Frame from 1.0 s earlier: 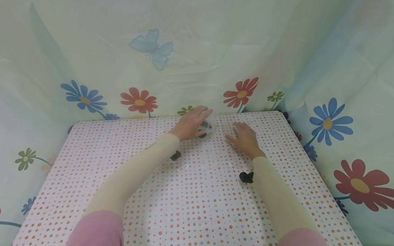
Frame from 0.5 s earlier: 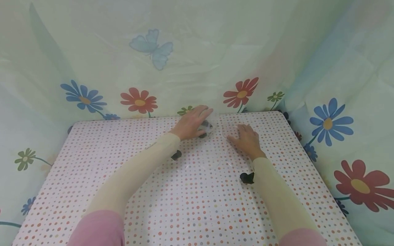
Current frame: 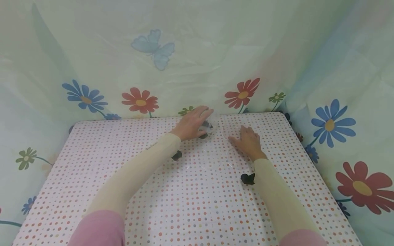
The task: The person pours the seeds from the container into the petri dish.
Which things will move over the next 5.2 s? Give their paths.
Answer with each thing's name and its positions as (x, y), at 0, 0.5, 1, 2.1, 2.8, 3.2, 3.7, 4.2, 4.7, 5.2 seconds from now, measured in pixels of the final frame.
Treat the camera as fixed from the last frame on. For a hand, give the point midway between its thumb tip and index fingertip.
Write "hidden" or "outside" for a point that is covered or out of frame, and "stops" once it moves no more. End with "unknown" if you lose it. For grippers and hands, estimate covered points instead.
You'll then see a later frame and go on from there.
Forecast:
clear plastic seed container: (206, 126) (206, 125) (207, 125) (211, 125) (216, 125) (219, 124) (223, 124) (225, 124) (228, 125) (230, 126)
left hand: (219, 121) (219, 121) (220, 120) (225, 120) (229, 122) (232, 122) (234, 123) (236, 123) (237, 124) (241, 124)

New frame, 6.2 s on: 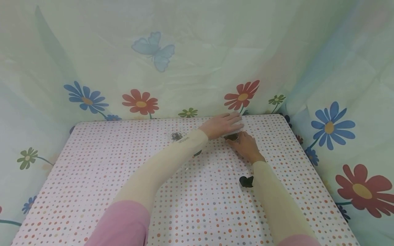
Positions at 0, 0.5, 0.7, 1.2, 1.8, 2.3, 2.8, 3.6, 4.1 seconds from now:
clear plastic seed container: (233, 127) (232, 126) (231, 125) (226, 124) (217, 122) (208, 121) (201, 122) (188, 125) (182, 124)
left hand: (244, 127) (243, 126) (241, 124) (235, 123) (228, 120) (221, 120) (212, 121) (195, 123) (188, 124)
right hand: (242, 136) (241, 135) (241, 135) (243, 133) (242, 134) (241, 134) (238, 136) (232, 137) (229, 138)

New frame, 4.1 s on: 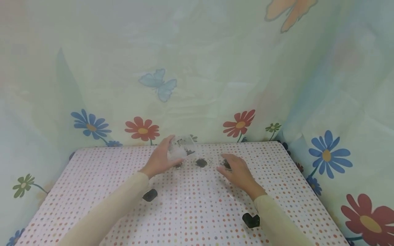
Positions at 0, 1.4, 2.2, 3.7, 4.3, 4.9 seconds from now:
clear plastic seed container: (182, 148) (162, 152) (150, 159) (144, 165) stops
left hand: (187, 147) (169, 151) (156, 157) (149, 164) unknown
right hand: (228, 162) (212, 160) (206, 158) (192, 156) stops

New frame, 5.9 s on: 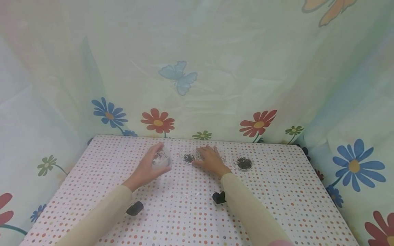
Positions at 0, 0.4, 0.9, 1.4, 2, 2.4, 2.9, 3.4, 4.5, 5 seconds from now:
left hand: (176, 155) (180, 158) (184, 160) (187, 164) (190, 169) (191, 172) (192, 176) (194, 178) (197, 182) (197, 182)

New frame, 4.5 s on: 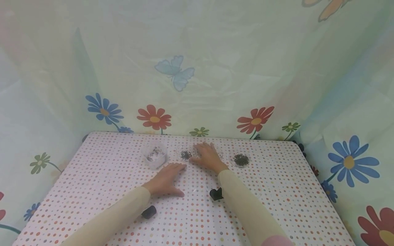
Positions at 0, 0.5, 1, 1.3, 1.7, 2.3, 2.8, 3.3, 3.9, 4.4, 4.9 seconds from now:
clear petri dish lid: (177, 184) (177, 183) (179, 181) (179, 179) (180, 175) (184, 167) (187, 163) (188, 161) (187, 158) (187, 156) (185, 154)
left hand: (194, 179) (194, 179) (193, 180) (193, 179) (194, 175) (195, 165) (196, 161) (197, 160) (197, 158) (197, 155) (196, 154)

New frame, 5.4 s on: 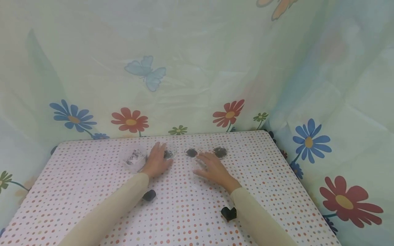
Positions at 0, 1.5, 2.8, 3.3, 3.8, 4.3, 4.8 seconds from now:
right hand: (204, 164) (204, 169) (202, 178) (201, 177) (201, 175) stops

